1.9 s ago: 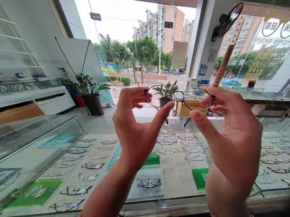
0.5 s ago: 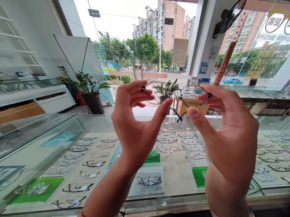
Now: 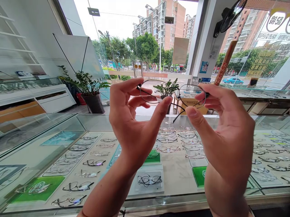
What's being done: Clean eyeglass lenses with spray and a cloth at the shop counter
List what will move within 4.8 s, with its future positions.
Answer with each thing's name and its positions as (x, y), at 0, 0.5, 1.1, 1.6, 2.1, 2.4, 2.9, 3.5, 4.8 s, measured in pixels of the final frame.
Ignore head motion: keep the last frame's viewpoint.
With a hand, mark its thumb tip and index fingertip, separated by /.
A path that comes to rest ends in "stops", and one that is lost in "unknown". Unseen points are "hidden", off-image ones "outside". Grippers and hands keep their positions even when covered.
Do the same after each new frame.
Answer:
thin round-framed eyeglasses with tag: (174, 94) (173, 94) (172, 95) (171, 95) (171, 95) (171, 95) (174, 103) (173, 100) (187, 117)
left hand: (179, 101)/(149, 84) (177, 100)/(149, 84) (179, 104)/(147, 88) (177, 102)/(147, 87) (178, 104)/(147, 88) (175, 103)/(147, 87) (185, 107)/(159, 90) (179, 106)/(153, 83) (187, 124)/(177, 93)
right hand: (189, 108)/(199, 87) (187, 108)/(197, 88) (186, 111)/(198, 86) (185, 110)/(196, 89) (184, 110)/(195, 88) (185, 110)/(195, 89) (179, 111)/(187, 91) (181, 111)/(191, 90) (194, 105)/(187, 110)

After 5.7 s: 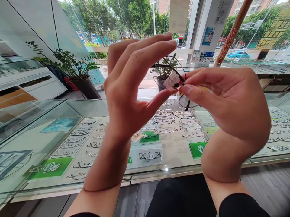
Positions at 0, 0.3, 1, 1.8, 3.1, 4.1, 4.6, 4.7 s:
thin round-framed eyeglasses with tag: (179, 83) (182, 63) (164, 65) (165, 83) (162, 104) (158, 105) (160, 107) (161, 107)
left hand: (189, 108)/(177, 50) (166, 66)/(163, 75) (166, 76)/(167, 83) (162, 88)/(160, 91) (163, 105)/(162, 106) (155, 109)/(157, 108) (157, 113)/(160, 112) (157, 112)/(160, 111)
right hand: (178, 88)/(180, 93) (189, 72)/(181, 79) (171, 81)/(169, 86) (150, 121)/(155, 127) (143, 135)/(143, 135) (159, 110)/(159, 113) stops

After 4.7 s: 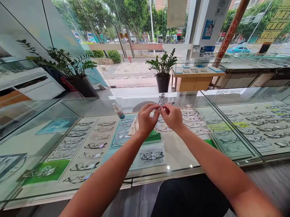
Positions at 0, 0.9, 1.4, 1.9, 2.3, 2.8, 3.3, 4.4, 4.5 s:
thin round-framed eyeglasses with tag: (161, 103) (157, 104) (145, 100) (152, 100) (161, 96) (162, 98) (165, 97) stops
small white spray bottle: (119, 111) (119, 111) (119, 111) (119, 111) (119, 111) (119, 111) hidden hidden (123, 105)
left hand: (158, 109)/(161, 108) (154, 106)/(156, 107) (147, 101)/(147, 104) (155, 104)/(152, 104) (159, 104)/(157, 105) (155, 103)/(156, 104) (141, 95)/(129, 90) unknown
right hand: (161, 108)/(162, 112) (162, 107)/(164, 110) (170, 102)/(171, 97) (157, 111)/(155, 105) (166, 103)/(166, 90) (155, 111)/(155, 106) (158, 109)/(158, 103) stops

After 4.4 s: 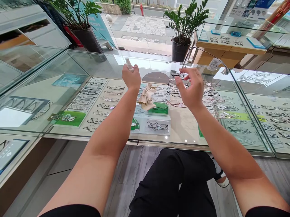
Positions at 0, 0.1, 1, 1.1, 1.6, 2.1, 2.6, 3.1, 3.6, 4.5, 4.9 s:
thin round-framed eyeglasses with tag: (189, 65) (189, 65) (189, 66) (189, 67) (185, 68) (179, 74) (182, 71) (182, 70) (183, 70) (180, 71) (180, 72)
small white spray bottle: hidden (134, 66) (159, 71) (161, 71) (154, 71) (165, 81) (166, 82) (144, 65) (141, 67) (133, 71) (133, 71)
beige cleaning cloth: (147, 98) (147, 98) (147, 98) (147, 98) (147, 98) (147, 98) (147, 98) (147, 98) (147, 98) (149, 104) (155, 102)
right hand: (176, 77)/(177, 72) (176, 77)/(178, 73) (178, 78)/(178, 75) (178, 77)/(178, 75) (178, 76)/(176, 79) (172, 80)/(171, 86) (181, 71)/(174, 78) (181, 70)/(175, 77) (180, 70)/(176, 78) (179, 73)/(175, 80) (179, 74)/(175, 80)

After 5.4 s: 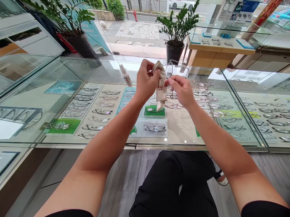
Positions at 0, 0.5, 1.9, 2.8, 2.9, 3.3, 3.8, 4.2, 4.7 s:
beige cleaning cloth: (160, 84) (161, 83) (163, 88) (164, 91) stops
left hand: (161, 69)/(159, 66) (165, 68)/(161, 69) (165, 75)/(165, 75) (169, 71)/(167, 78) (169, 71)/(167, 78) (168, 69)/(162, 79) (167, 76)/(164, 77) (169, 74)/(167, 80) (168, 73)/(163, 78)
right hand: (167, 78)/(167, 86) (166, 77)/(169, 87) (165, 79)/(170, 89) (164, 82)/(168, 89) (165, 82)/(168, 89) (163, 82)/(167, 90) (164, 82)/(169, 89) (165, 81)/(169, 89) (164, 84)/(170, 90)

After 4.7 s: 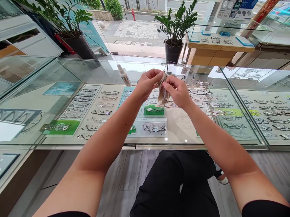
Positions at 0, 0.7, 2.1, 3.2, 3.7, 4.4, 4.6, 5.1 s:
beige cleaning cloth: (162, 90) (162, 91) (162, 88) (159, 91) (157, 92) stops
right hand: (162, 83)/(168, 89) (161, 86)/(167, 90) (164, 82)/(169, 89) (161, 86)/(167, 89) (162, 86)/(167, 89) (160, 87)/(167, 90) (161, 86)/(166, 90) (159, 89)/(164, 91)

